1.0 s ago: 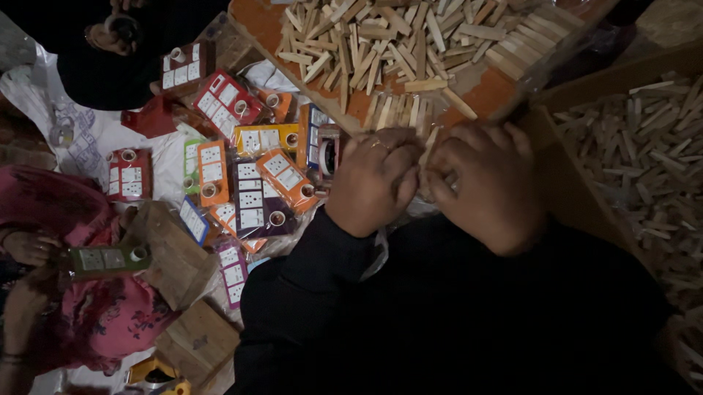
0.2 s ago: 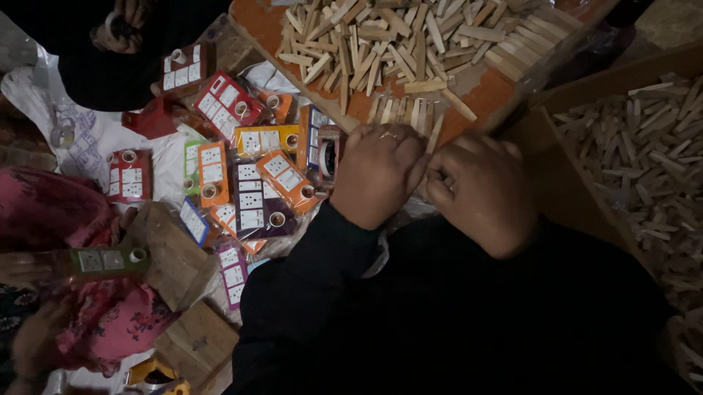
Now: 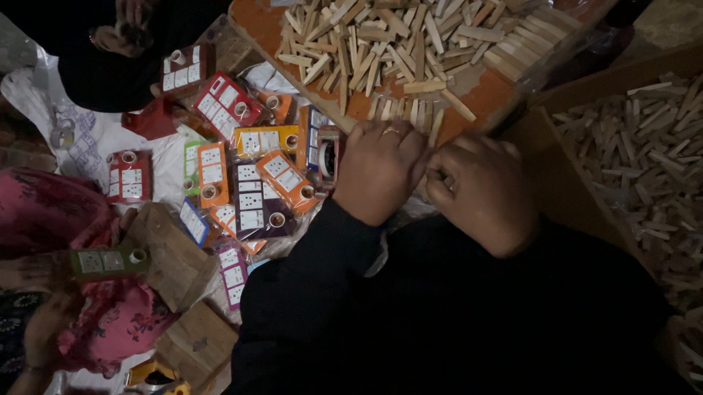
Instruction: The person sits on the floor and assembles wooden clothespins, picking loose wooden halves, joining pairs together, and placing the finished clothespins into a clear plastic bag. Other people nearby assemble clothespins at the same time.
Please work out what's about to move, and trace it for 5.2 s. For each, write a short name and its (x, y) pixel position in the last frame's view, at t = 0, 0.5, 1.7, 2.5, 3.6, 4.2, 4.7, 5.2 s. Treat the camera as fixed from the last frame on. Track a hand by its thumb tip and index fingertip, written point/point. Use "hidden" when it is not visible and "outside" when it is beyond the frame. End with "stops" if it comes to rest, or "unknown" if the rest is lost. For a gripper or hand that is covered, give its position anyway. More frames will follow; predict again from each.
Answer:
clear plastic bag of wooden pieces: (404, 118) (404, 117) (426, 120) (414, 128) (406, 133) stops
small wooden stick: (436, 128) (435, 123) hidden hidden (435, 114) stops
left hand: (425, 153)/(419, 139) (421, 150)/(418, 138) (402, 173)/(401, 164) (393, 167)/(379, 134) (387, 164)/(385, 149) (388, 167)/(384, 153) (353, 160)/(367, 132) (357, 155)/(373, 132)
right hand: (430, 178)/(440, 174) (431, 180)/(440, 176) (434, 144)/(437, 125) (437, 156)/(440, 132) (423, 160)/(432, 159) (427, 155)/(434, 154) (423, 156)/(432, 157) (422, 157)/(432, 159)

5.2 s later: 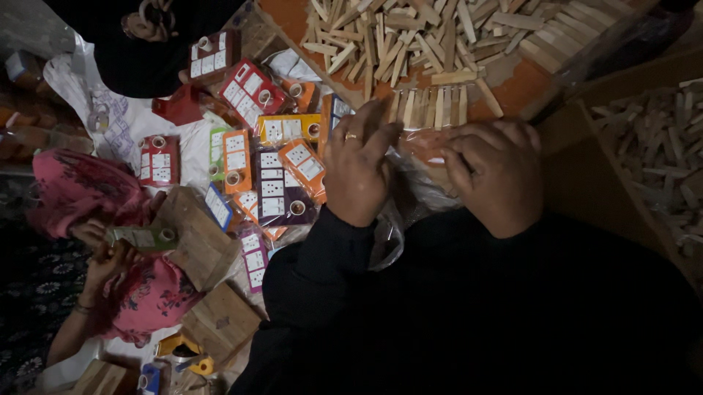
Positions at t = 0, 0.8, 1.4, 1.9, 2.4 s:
left hand: (379, 147)/(396, 124) (389, 150)/(408, 124) (402, 145)/(419, 123) (419, 146)/(431, 122) (431, 145)/(441, 120)

